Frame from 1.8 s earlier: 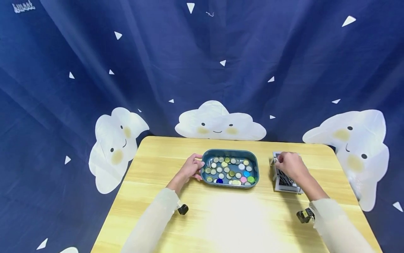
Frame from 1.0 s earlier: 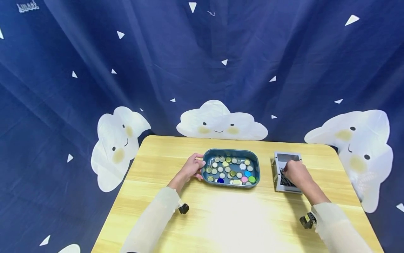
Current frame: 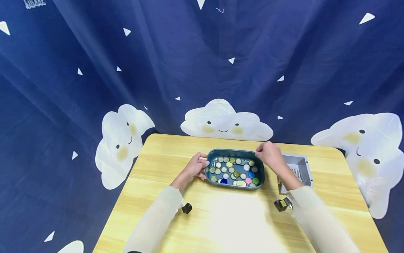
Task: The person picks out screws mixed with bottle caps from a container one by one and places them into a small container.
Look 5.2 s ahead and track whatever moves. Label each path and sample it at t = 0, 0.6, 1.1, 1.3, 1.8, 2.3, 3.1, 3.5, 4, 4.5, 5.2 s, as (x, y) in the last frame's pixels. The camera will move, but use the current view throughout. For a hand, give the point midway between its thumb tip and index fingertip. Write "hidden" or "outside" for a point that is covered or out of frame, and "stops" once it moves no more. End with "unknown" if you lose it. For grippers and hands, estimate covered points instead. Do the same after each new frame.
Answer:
small silver screw: (215, 162) (215, 162) (215, 162) (215, 162) (212, 163) (216, 160) (235, 155) (254, 156) (283, 161) (295, 171) hidden
right hand: (257, 154) (219, 161) (213, 163) (214, 163) (213, 163) (218, 163) (237, 160) (254, 161) (283, 167) (295, 176) (292, 179)

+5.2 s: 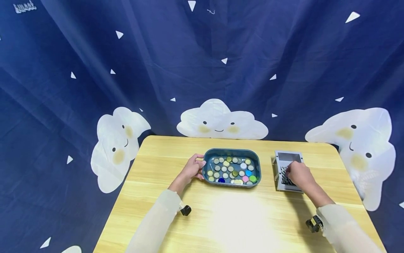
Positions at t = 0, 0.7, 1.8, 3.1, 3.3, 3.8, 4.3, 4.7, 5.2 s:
small silver screw: (211, 167) (211, 167) (211, 167) (209, 167) (209, 167) (220, 156) (239, 151) (272, 153) (291, 169)
right hand: (287, 176) (287, 168) (224, 156) (209, 163) (210, 164) (221, 161) (242, 156) (277, 158) (295, 172)

